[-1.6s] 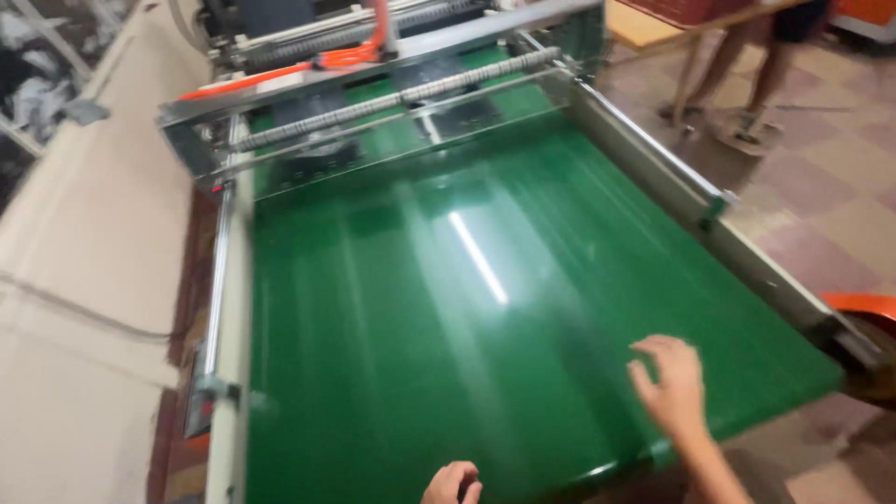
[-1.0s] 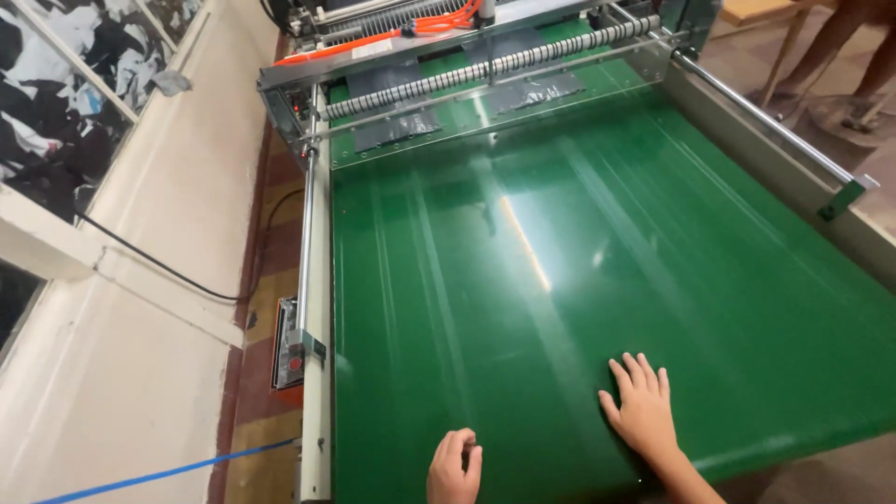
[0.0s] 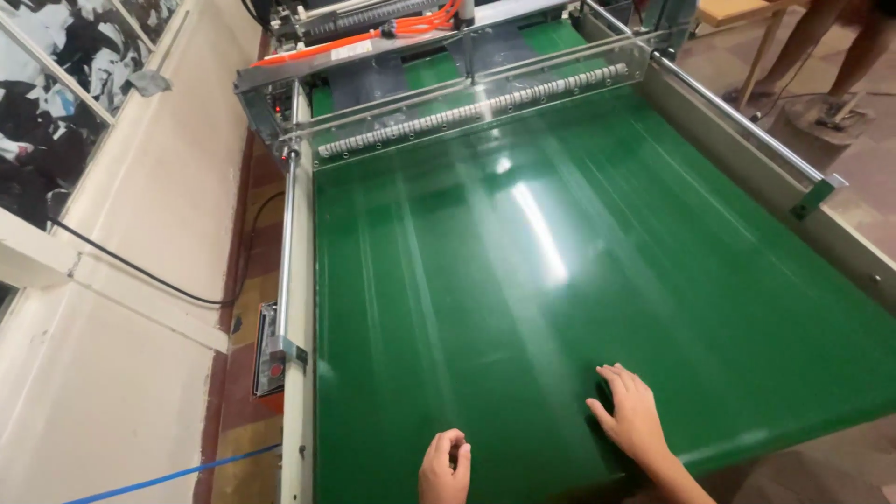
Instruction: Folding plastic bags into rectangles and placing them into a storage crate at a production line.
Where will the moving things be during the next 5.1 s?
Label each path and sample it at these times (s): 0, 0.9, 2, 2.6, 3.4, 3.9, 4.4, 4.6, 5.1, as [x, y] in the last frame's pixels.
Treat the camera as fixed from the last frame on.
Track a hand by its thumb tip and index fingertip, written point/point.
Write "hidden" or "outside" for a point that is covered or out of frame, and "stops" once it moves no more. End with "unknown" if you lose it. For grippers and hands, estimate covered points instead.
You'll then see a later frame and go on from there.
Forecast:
dark gray plastic bag: [501, 59] [501, 59] [675, 315] [662, 319] [618, 311] [624, 309] [636, 345] [660, 333] [639, 335]
left hand: [465, 446]/[465, 440] [652, 460]/[645, 443] [704, 446]/[711, 457] [632, 359]/[622, 350] [541, 290]/[536, 282] [579, 297]/[599, 298] [537, 347]/[541, 342] [606, 350]/[592, 324] [630, 391]/[601, 346]
right hand: [591, 400]/[600, 369] [709, 377]/[714, 352] [810, 407]/[842, 415] [818, 312]/[787, 325] [630, 257]/[632, 223] [646, 256]/[643, 243] [721, 352]/[711, 343] [685, 348]/[675, 320] [672, 325]/[680, 288]

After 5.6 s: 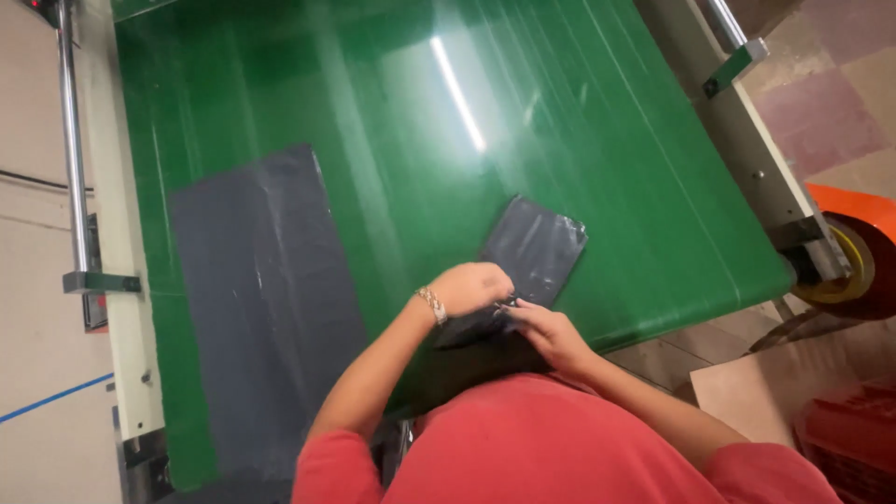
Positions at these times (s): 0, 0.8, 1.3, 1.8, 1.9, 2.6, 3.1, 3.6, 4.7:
dark gray plastic bag: [266, 315] [266, 315] [266, 315] [265, 305] [267, 296] [306, 244] [300, 236] [290, 272] [276, 272]
left hand: [505, 282]/[502, 296] [486, 265]/[462, 260] [357, 442]/[321, 417] [219, 480]/[223, 442] [193, 437]/[197, 408] [189, 210]/[181, 207] [232, 231]/[256, 229] [172, 276]/[202, 270] [218, 331]/[215, 336]
right hand: [519, 323]/[510, 316] [574, 303]/[580, 295] [395, 423]/[334, 414] [341, 415]/[326, 405] [343, 375]/[336, 367] [303, 170]/[321, 149] [301, 171]/[304, 157] [315, 280]/[296, 280] [262, 337]/[226, 302]

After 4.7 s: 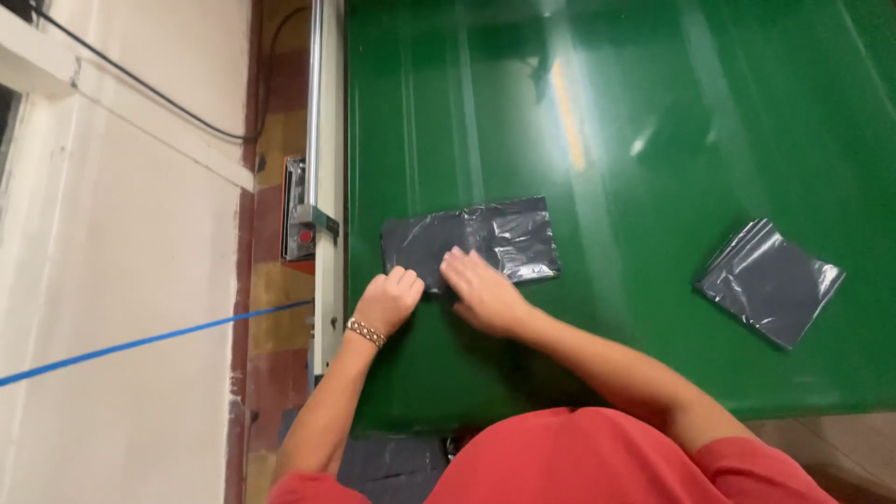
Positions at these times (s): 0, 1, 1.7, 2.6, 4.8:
dark gray plastic bag: [472, 245] [515, 273] [762, 279] [769, 282] hidden
left hand: [420, 291]/[415, 295] [490, 261]/[473, 258] [742, 255]/[720, 252] [772, 266]/[752, 254] [871, 355]/[868, 351]
right hand: [460, 307]/[444, 265] [559, 306]/[560, 291] [827, 302]/outside [844, 306]/outside outside

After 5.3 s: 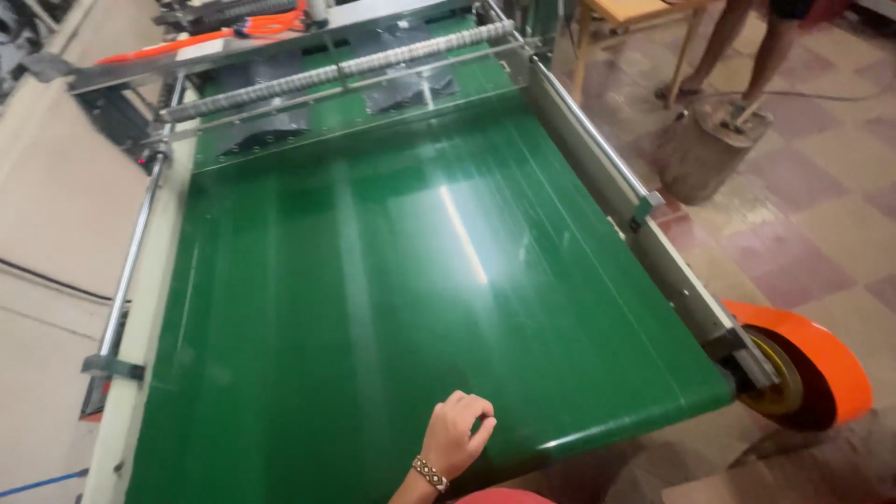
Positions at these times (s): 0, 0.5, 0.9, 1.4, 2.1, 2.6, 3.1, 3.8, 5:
dark gray plastic bag: [406, 76] [406, 76] [406, 76] [406, 76] [406, 76] [406, 76] [406, 76] [475, 312] [444, 326]
left hand: [492, 417]/[488, 421] [400, 456]/[393, 456] [297, 479]/[285, 489] [269, 483]/[260, 490] [326, 459]/[322, 465] [422, 490]/[410, 452] [457, 492]/[462, 445] [475, 465]/[475, 453] [373, 279]/[372, 286]

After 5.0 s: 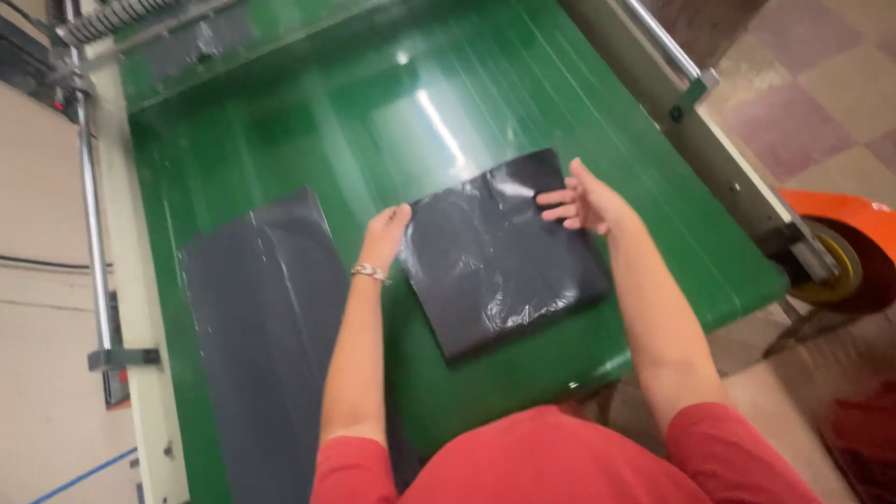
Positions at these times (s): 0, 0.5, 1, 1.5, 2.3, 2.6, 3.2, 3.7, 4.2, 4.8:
dark gray plastic bag: [501, 255] [503, 242] [499, 242] [509, 276] [515, 281] [505, 283] [537, 305] [552, 289] [541, 290] [541, 290]
dark gray plastic bag: [273, 357] [273, 357] [273, 357] [273, 357] [273, 357] [273, 357] [273, 357] [273, 357] [273, 357] [293, 354]
left hand: [415, 213]/[412, 220] [423, 218]/[414, 217] [478, 237]/[476, 234] [401, 274]/[438, 271] [518, 304]/[496, 266] [478, 342]/[462, 309] [499, 292]/[514, 313] [516, 279]/[500, 285] [486, 356]/[462, 339] outside/[300, 485]
right hand: [577, 164]/[563, 191] [532, 185]/[544, 152] [519, 185]/[524, 172] [588, 286]/[579, 279] [496, 298]/[501, 253] [543, 268]/[556, 224] [549, 355]/[537, 346] [578, 300]/[574, 300] [521, 388]/[514, 378] [402, 498]/[364, 462]

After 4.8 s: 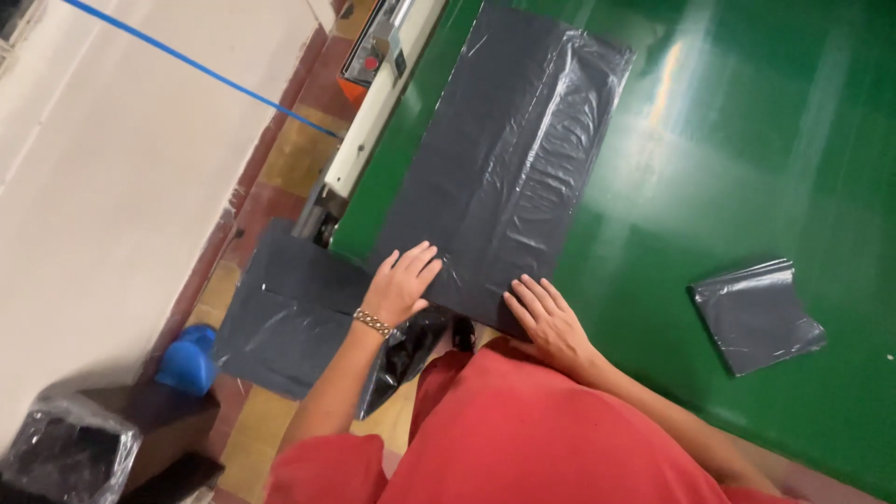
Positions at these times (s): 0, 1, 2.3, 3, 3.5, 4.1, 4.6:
dark gray plastic bag: [501, 168] [529, 127] [517, 137] [516, 134] [512, 169] [523, 198] [520, 190]
left hand: [421, 305]/[438, 262] [494, 22]/[487, 18] [432, 35]/[475, 69] [456, 139]/[457, 127] [467, 209]/[457, 208] [497, 167]/[491, 182] [502, 171]/[493, 167]
right hand: [505, 343]/[506, 294] [612, 69]/[623, 71] [573, 159]/[573, 148] [566, 167]/[562, 164] [484, 206]/[480, 181] [538, 222]/[531, 221] [537, 218]/[540, 208]

